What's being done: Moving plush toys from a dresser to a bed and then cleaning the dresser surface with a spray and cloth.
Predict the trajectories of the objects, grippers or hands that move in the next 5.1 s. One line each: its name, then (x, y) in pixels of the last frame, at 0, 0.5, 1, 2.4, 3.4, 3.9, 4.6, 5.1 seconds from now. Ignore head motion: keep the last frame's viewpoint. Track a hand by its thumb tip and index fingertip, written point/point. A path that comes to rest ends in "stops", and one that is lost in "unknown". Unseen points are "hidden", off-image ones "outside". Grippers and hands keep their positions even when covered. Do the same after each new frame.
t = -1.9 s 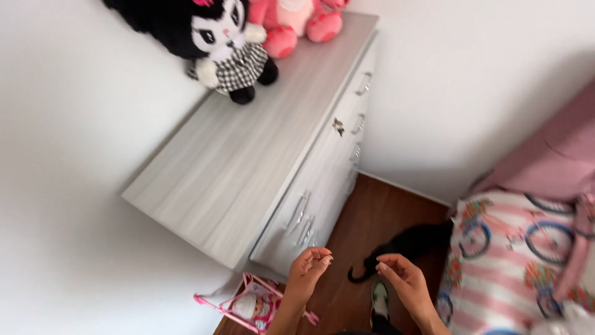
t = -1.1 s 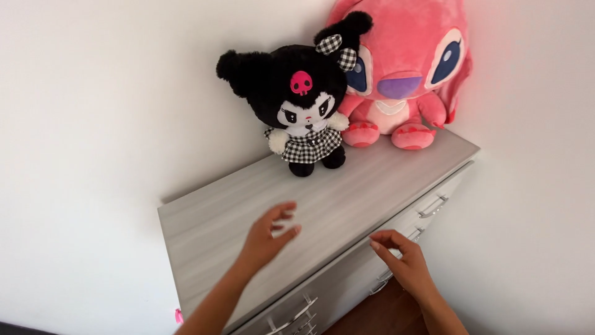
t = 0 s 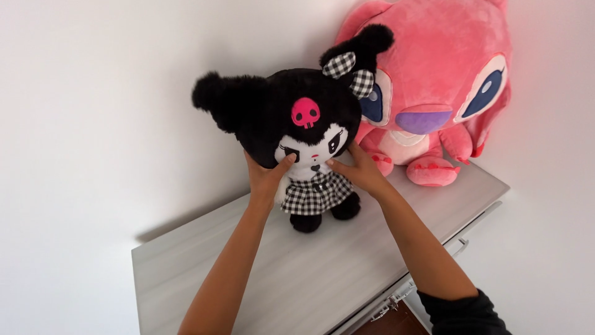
black and white Kuromi plush: (310, 147) (313, 128) outside outside hidden hidden hidden hidden
left hand: (294, 154)/(256, 130) (295, 147)/(266, 123) outside/(466, 303) outside unknown
right hand: (327, 160)/(337, 133) (332, 150)/(340, 125) outside unknown

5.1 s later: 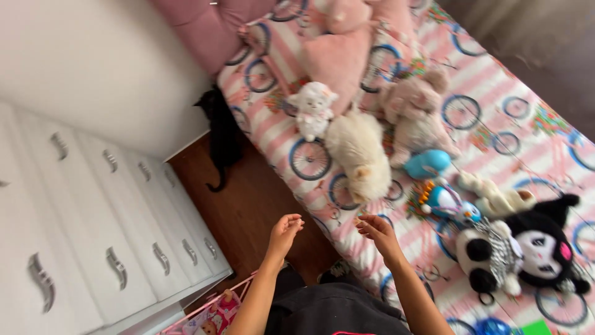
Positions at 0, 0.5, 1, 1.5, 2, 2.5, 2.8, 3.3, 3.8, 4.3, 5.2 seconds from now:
large pink Stitch plush: hidden outside outside outside outside outside outside outside outside outside (169, 109)
left hand: (298, 219)/(301, 216) (183, 229)/(189, 224) (129, 233)/(135, 228) outside outside outside outside outside outside outside (67, 103)/(80, 67)
right hand: (365, 223)/(359, 218) (260, 217)/(257, 213) (195, 207)/(194, 208) (93, 136)/(92, 140) outside outside outside outside outside outside (171, 146)/(201, 139)

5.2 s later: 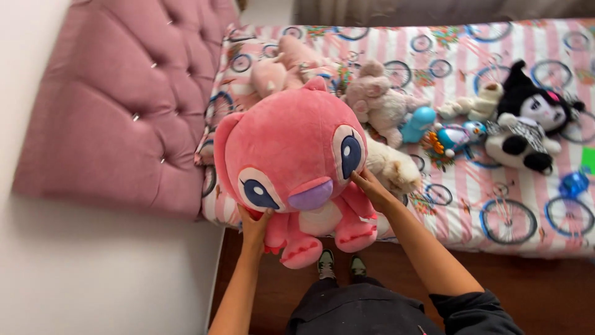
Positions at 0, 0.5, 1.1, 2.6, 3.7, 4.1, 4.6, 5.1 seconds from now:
large pink Stitch plush: (299, 172) (408, 176) (492, 184) (465, 171) (443, 145) stops
left hand: (274, 208)/(244, 190) (379, 183)/(356, 158) (474, 163)/(460, 155) (442, 171)/(433, 167) (301, 299)/(298, 289) outside outside outside
right hand: (352, 171)/(348, 161) (473, 193)/(465, 183) (575, 191)/(562, 184) (513, 194)/(525, 193) (365, 226)/(363, 225) (279, 321)/(275, 318) outside outside

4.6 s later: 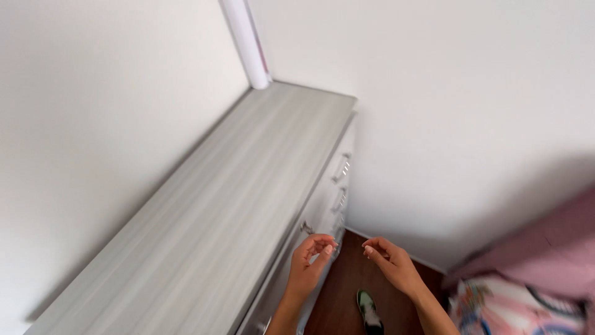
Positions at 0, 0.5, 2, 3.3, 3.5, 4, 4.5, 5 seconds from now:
white paper roll: (242, 33) (242, 33) outside (549, 161) outside outside outside outside
left hand: (329, 244)/(331, 237) (328, 144)/(327, 141) (362, 143)/(363, 142) (528, 196)/(517, 173) outside outside outside outside
right hand: (369, 248)/(367, 245) (352, 104)/(351, 100) (378, 47)/(412, 28) (485, 223)/(525, 216) (551, 271)/outside outside outside outside

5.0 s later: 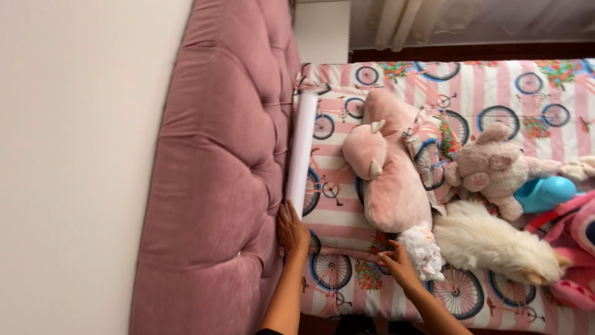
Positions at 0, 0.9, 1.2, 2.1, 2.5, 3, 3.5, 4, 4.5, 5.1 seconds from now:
white paper roll: (300, 158) (302, 179) (302, 179) hidden hidden hidden hidden hidden hidden hidden
left hand: (299, 222)/(288, 199) (411, 284)/(407, 274) outside outside outside outside outside outside outside outside
right hand: (381, 253)/(390, 240) (459, 315)/(450, 306) outside outside outside outside outside outside outside outside

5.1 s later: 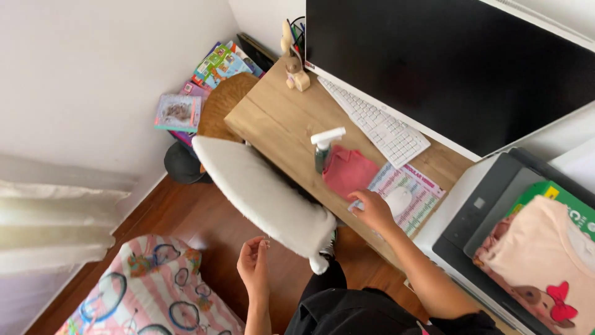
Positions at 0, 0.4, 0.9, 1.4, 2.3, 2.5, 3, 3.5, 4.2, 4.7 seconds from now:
pink cleaning cloth: (349, 172) (349, 170) (363, 181) (397, 217) outside outside outside outside outside outside
spray bottle with white trigger head: (324, 151) (324, 151) (327, 157) (330, 173) outside outside outside outside outside outside
left hand: (262, 244)/(264, 241) (290, 176)/(286, 171) (336, 144)/(333, 123) (356, 168)/(359, 160) outside outside outside outside unknown
right hand: (352, 212)/(350, 198) (341, 186)/(339, 163) (369, 173)/(371, 166) (415, 223)/(415, 208) outside outside outside outside outside outside

